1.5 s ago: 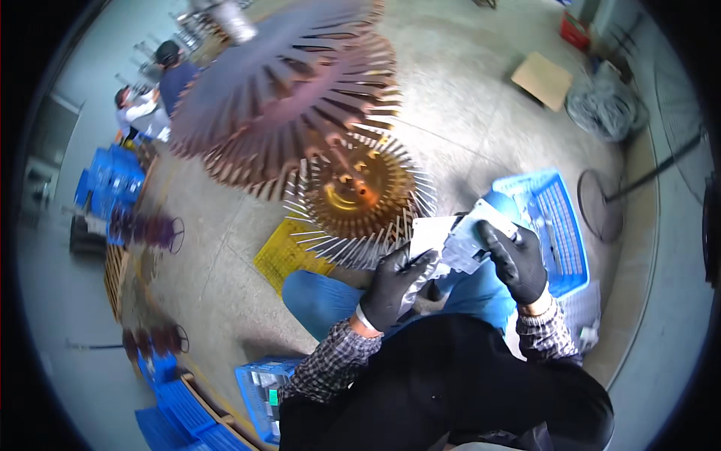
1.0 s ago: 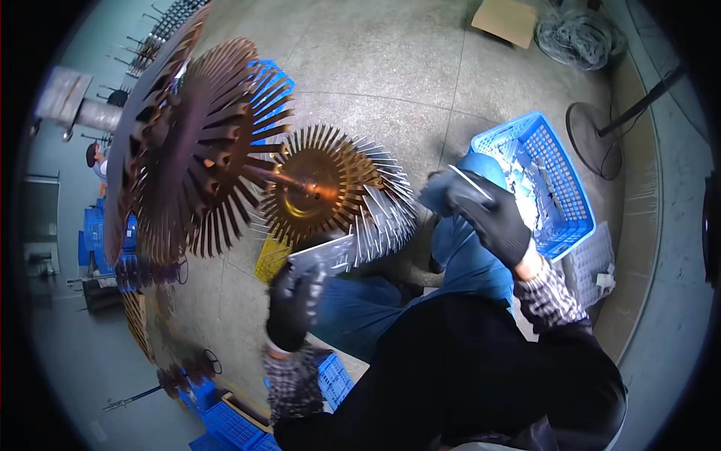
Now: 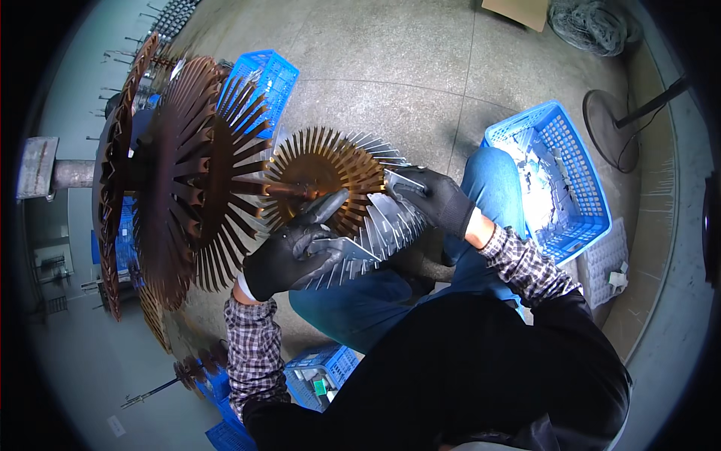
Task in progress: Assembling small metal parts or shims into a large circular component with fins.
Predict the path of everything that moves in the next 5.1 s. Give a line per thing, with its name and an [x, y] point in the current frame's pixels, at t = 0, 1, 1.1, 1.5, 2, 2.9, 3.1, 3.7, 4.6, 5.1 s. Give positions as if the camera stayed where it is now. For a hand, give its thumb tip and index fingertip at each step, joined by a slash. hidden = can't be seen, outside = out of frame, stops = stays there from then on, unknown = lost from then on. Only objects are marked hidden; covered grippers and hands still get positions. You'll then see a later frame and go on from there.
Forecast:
notched silver metal plate: [347, 253] [370, 239] [374, 235] [382, 232] [387, 229] [392, 197] [343, 185] [414, 147] [396, 175] [394, 174]
left hand: [334, 259]/[340, 241] [354, 240]/[354, 229] [356, 239]/[354, 228] [365, 229]/[357, 220] [369, 228]/[357, 223] [368, 203]/[370, 202] [324, 209]/[339, 189] [347, 177]/[356, 159] [336, 204]/[344, 173] [341, 206]/[354, 173]
right hand: [405, 193]/[401, 182] [401, 198]/[390, 178] [401, 199]/[389, 178] [400, 199]/[387, 177] [402, 200]/[387, 178] [418, 205]/[388, 179] [412, 200]/[390, 170] [428, 162]/[414, 149] [404, 184]/[403, 175] [402, 185]/[394, 168]

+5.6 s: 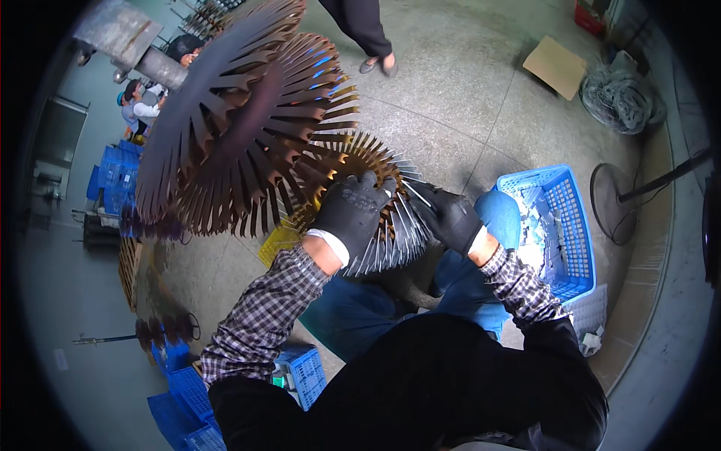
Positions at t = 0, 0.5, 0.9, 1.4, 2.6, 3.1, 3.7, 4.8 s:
left hand: [370, 203]/[388, 182] [372, 203]/[390, 182] [320, 219]/[328, 209] [255, 208]/[261, 188] [277, 205]/[299, 193] [367, 273]/[369, 261] [370, 255]/[374, 239] [315, 248]/[315, 224]
right hand: [422, 208]/[414, 186] [420, 212]/[409, 187] [549, 183]/[550, 170] [522, 271]/[533, 266] [542, 266]/[542, 266] [541, 231]/[534, 228] [527, 228]/[522, 234] [512, 257]/[512, 249]

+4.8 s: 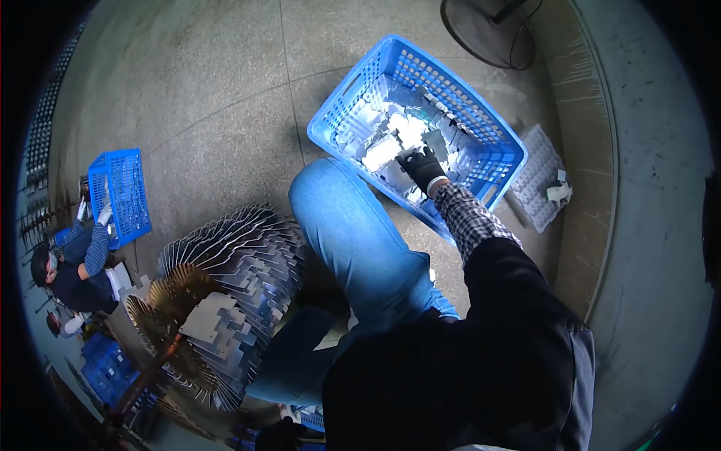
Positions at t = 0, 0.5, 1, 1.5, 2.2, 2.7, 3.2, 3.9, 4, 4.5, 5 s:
notched silver metal plate: hidden hidden hidden hidden [452, 174] [333, 320] [362, 231] [316, 368] [317, 367] [336, 324] [370, 255]
notched silver metal plate: hidden hidden hidden hidden [437, 206] [308, 327] [336, 330] [323, 389] [327, 380] [360, 366] [246, 413]
notched silver metal plate: hidden hidden hidden hidden [430, 224] [345, 350] [358, 349] [345, 397] [350, 387] [368, 369] [260, 413]
left hand: [219, 399]/[199, 385] [264, 387]/[261, 370] [311, 412]/[315, 398] [329, 386]/[325, 378] [326, 358]/[335, 306] [286, 334]/[317, 299] [338, 339]/[327, 332] [326, 385]/[303, 392] [332, 378]/[311, 382] [348, 371]/[349, 355] [258, 419]/[253, 411]
right hand: [410, 170]/[404, 161] [424, 180]/[425, 178] [443, 179]/[446, 177] [456, 143]/[458, 139] [486, 195]/[475, 195] [354, 316]/[352, 297] [393, 239]/[373, 229] [358, 350]/[324, 353] [363, 358]/[327, 361] [359, 326]/[324, 322] [369, 266]/[340, 253]

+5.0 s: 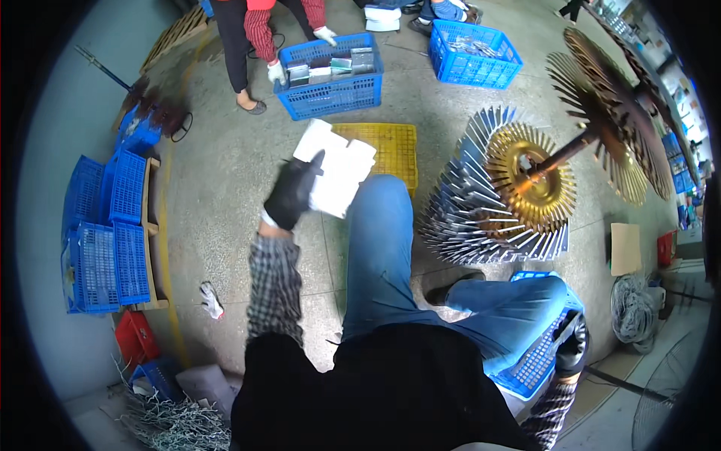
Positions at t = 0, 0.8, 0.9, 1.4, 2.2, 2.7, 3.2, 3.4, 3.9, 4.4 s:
notched silver metal plate: [572, 329] [571, 307] [571, 304] [568, 286] [574, 253] [543, 219] [547, 217] [549, 219] stops
notched silver metal plate: [336, 160] [332, 203] [331, 210] [329, 242] [525, 238] [550, 221] [555, 229] [554, 234] [542, 235] [544, 235]
notched silver metal plate: [335, 183] [328, 216] [327, 221] [322, 247] [519, 262] [544, 243] [551, 239] [549, 241] [533, 240] [534, 239]
yellow plastic crate: [381, 156] [349, 175] [344, 181] [479, 245] stops
left hand: [329, 179]/[333, 171] [330, 222]/[325, 209] [324, 232]/[318, 221] [330, 221]/[349, 219] [528, 242]/[526, 226] [553, 229]/[552, 211] [551, 231]/[565, 213] [551, 232]/[565, 212] [542, 232]/[551, 204] [545, 235]/[548, 205]
right hand: [559, 329]/[564, 313] [550, 344]/[567, 321] [548, 330]/[567, 310] [587, 297]/[578, 292] [577, 261]/[570, 254] [544, 228]/[543, 221] [547, 227]/[544, 222] [549, 229]/[547, 222] [549, 228]/[549, 217] [553, 230]/[555, 216]

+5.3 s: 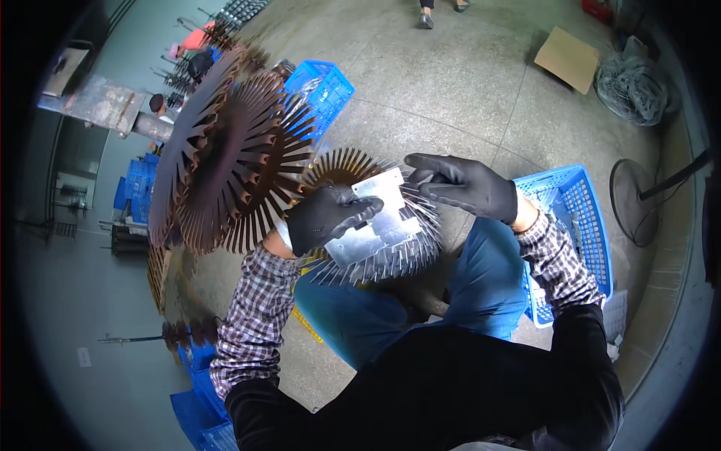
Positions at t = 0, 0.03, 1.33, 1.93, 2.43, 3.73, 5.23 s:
notched silver metal plate: [381, 203] [383, 203] [408, 187] [405, 189] [403, 187] hidden hidden
notched silver metal plate: [366, 235] [367, 234] [355, 255] [362, 247] [372, 246] [390, 206] [419, 169]
left hand: [379, 212]/[366, 224] [379, 212]/[367, 224] [366, 232]/[350, 235] [382, 226]/[361, 229] [392, 221]/[373, 219] [380, 170]/[390, 167] [364, 210]/[367, 180]
right hand: [425, 203]/[411, 183] [425, 201]/[410, 181] [412, 197]/[407, 183] [412, 199]/[405, 183] [412, 197]/[402, 181] [425, 182]/[414, 152] [423, 179]/[425, 176]

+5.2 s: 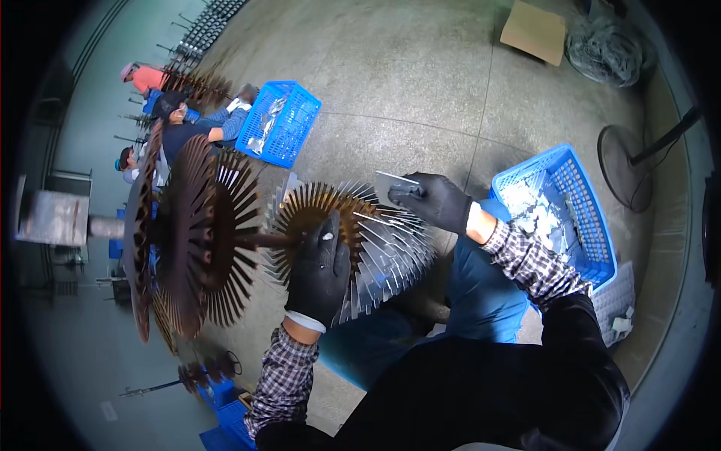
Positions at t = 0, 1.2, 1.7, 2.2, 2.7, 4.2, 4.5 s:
tall copper rack with finned discs: [265, 240] [265, 240] [265, 240] [265, 240] [265, 240] [291, 206] [288, 209]
notched silver metal plate: [397, 189] [380, 205] [380, 207] [380, 207] [379, 204] hidden hidden
left hand: [345, 247]/[342, 215] [344, 252]/[341, 224] [345, 246]/[346, 214] [348, 236]/[351, 214] [350, 234]/[352, 210] [315, 157]/[301, 143] [316, 158]/[306, 143]
right hand: [401, 200]/[404, 195] [388, 215]/[393, 210] [390, 217]/[384, 205] [391, 215]/[381, 202] [397, 212]/[378, 200] [402, 217]/[381, 201] [400, 231]/[382, 210]

